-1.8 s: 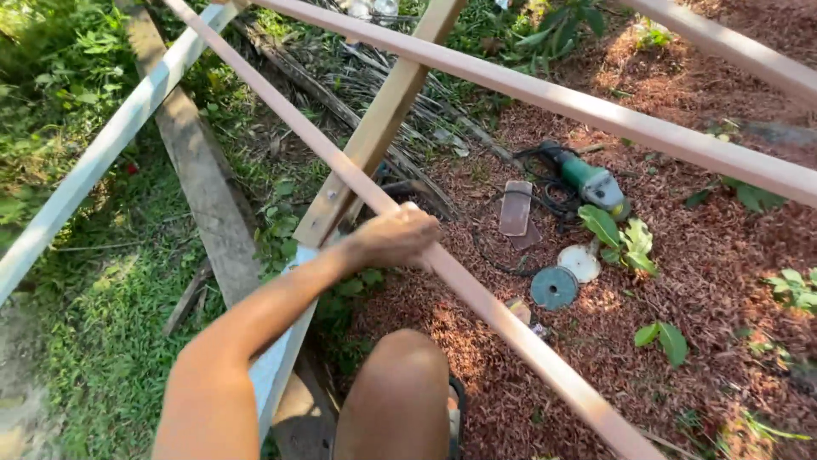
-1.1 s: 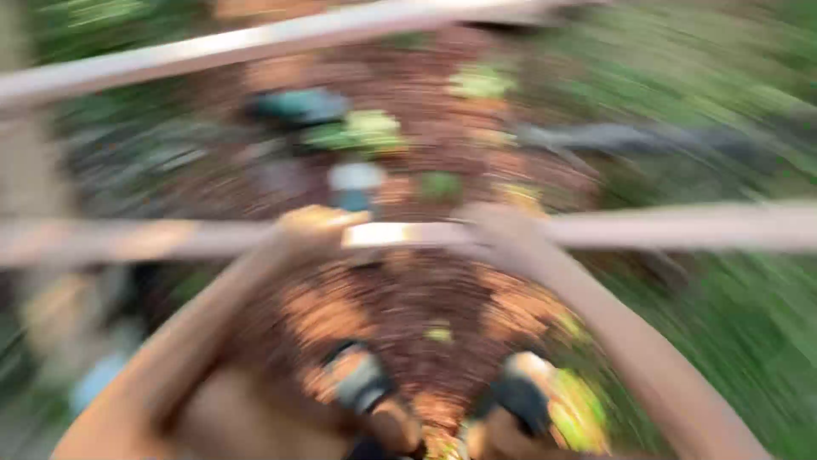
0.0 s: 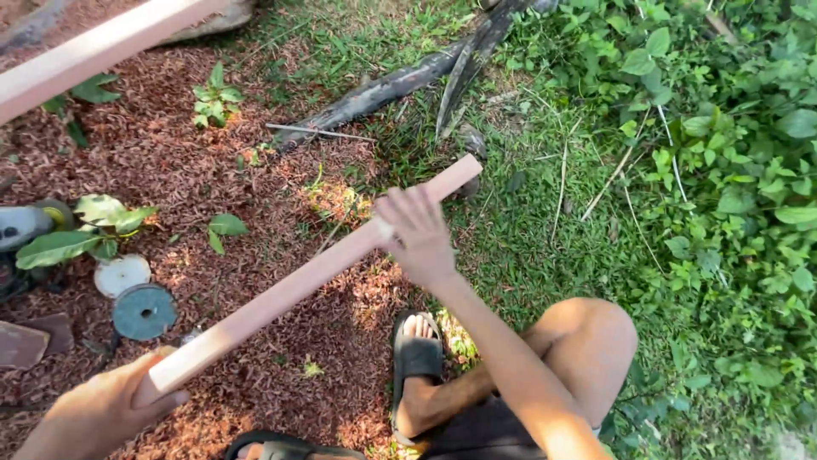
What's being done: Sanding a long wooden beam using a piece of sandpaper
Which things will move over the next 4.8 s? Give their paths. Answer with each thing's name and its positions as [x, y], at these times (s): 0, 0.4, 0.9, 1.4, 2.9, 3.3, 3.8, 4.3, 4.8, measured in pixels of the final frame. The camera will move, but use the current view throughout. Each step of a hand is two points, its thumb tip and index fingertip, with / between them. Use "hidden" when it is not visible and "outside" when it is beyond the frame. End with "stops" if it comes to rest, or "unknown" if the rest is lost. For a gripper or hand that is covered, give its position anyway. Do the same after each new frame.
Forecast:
long pinkish wooden beam: [274, 299] [287, 286] [239, 323] [272, 307] [222, 354] [222, 356] [223, 357] [235, 344] [243, 341]
folded reddish-brown sandpaper: [387, 227] [237, 296] [339, 248] [412, 214] [373, 246] [358, 242] [366, 253] [370, 255] [349, 228]
left hand: [184, 392]/[162, 353] [179, 367]/[160, 382] [205, 375]/[173, 351] [192, 396]/[167, 353] [349, 287]/[328, 265] [355, 284]/[329, 264] stops
right hand: [376, 236]/[376, 202] [176, 393]/[168, 330] [249, 338]/[250, 283] [401, 231]/[403, 194] [364, 250]/[370, 226] [344, 243]/[357, 220] [354, 258]/[360, 236] [350, 254]/[366, 231] [333, 233]/[348, 209]

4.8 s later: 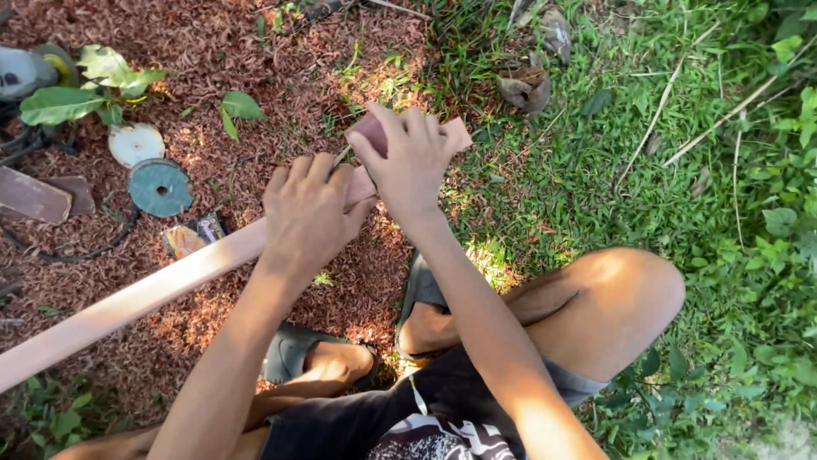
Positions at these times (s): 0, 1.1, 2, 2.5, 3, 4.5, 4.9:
folded reddish-brown sandpaper: [369, 135] [389, 155] [389, 166] [388, 164] [403, 143] [424, 148] [394, 164]
left hand: [367, 206]/[346, 176] [345, 184]/[354, 167] [337, 187]/[343, 174] stops
right hand: [347, 138]/[371, 108] [365, 155]/[387, 127] [370, 162]/[389, 139] [368, 163]/[389, 134] [382, 136]/[405, 111] [416, 132]/[426, 136] [375, 163]/[400, 138]

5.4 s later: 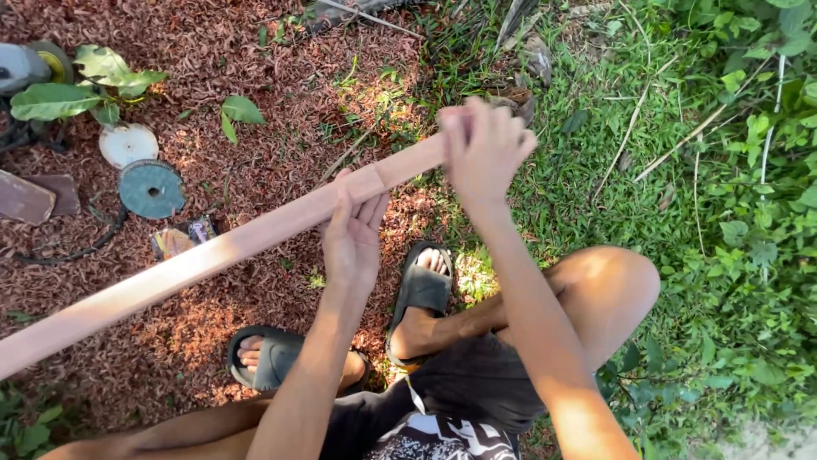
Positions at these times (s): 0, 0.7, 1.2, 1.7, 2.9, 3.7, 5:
long pinkish wooden beam: [234, 245] [220, 248] [220, 248] [222, 248] [224, 255] [175, 271] [190, 266]
folded reddish-brown sandpaper: [457, 126] [386, 145] [378, 140] [372, 127] [477, 126] [376, 222] hidden
left hand: [342, 187]/[352, 167] [340, 184]/[348, 166] [340, 182]/[347, 168] [345, 188]/[348, 165] [321, 201]/[326, 177] [307, 199]/[319, 180] [347, 234]/[316, 204]
right hand: [446, 118]/[466, 104] [366, 144]/[390, 120] [359, 134]/[374, 112] [360, 115]/[368, 105] [459, 116]/[479, 94] [323, 157]/[340, 154] [359, 181]/[360, 168]

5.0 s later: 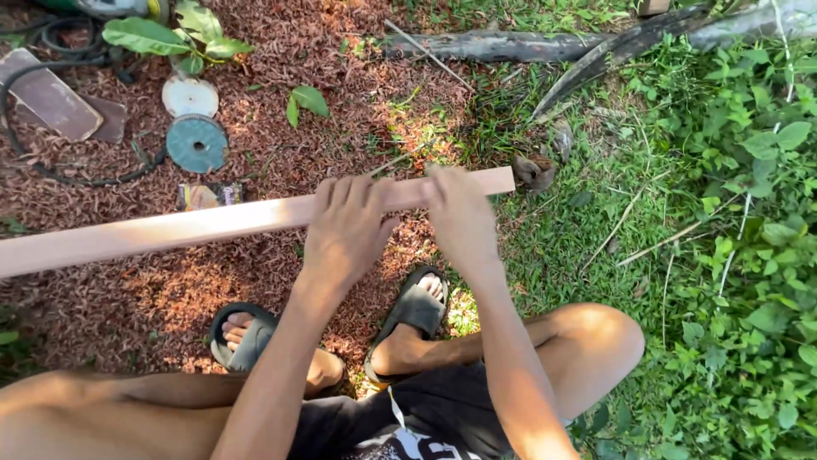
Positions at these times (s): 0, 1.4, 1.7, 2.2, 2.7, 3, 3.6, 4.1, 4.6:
long pinkish wooden beam: [253, 217] [235, 209] [230, 211] [240, 212] [218, 219] [226, 223] [216, 200] [210, 157] [225, 155]
folded reddish-brown sandpaper: hidden [414, 159] [348, 194] hidden hidden hidden hidden hidden [406, 154]
left hand: [398, 229]/[382, 194] [360, 211]/[328, 188] [355, 212]/[328, 187] [228, 215]/[200, 225] [86, 266]/[71, 217] [83, 270]/[76, 220] [131, 248]/[99, 201] [119, 193]/[90, 172] [146, 197]/[124, 152]
right hand: [427, 185]/[426, 175] [414, 139]/[412, 108] [353, 213]/[347, 173] [259, 225]/[259, 171] [228, 253]/[245, 188] [305, 223]/[330, 161] [199, 260]/[236, 181] [228, 235]/[236, 151] [397, 147]/[419, 102]

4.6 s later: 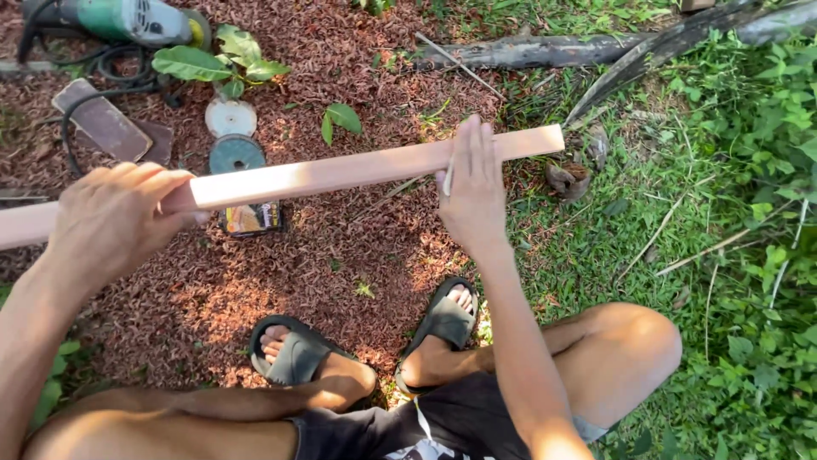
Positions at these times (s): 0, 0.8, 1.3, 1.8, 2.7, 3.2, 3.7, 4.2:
long pinkish wooden beam: [274, 180] [310, 187] [319, 182] [331, 183] [312, 181] [304, 182] [313, 180] [339, 171]
folded reddish-brown sandpaper: [451, 176] hidden hidden hidden [542, 162] hidden hidden hidden
left hand: [204, 224]/[185, 181] [276, 216]/[262, 182] [287, 196]/[284, 214] [269, 212]/[254, 195] [262, 203]/[246, 197] [248, 205]/[246, 180] [253, 206]/[247, 192] [247, 211]/[242, 173]
right hand: [442, 170]/[465, 124] [309, 235]/[342, 197] [373, 203]/[399, 167] [417, 196]/[442, 171] [535, 161]/[553, 133] [520, 178]/[526, 140] [460, 184]/[494, 140] [428, 208]/[422, 178]

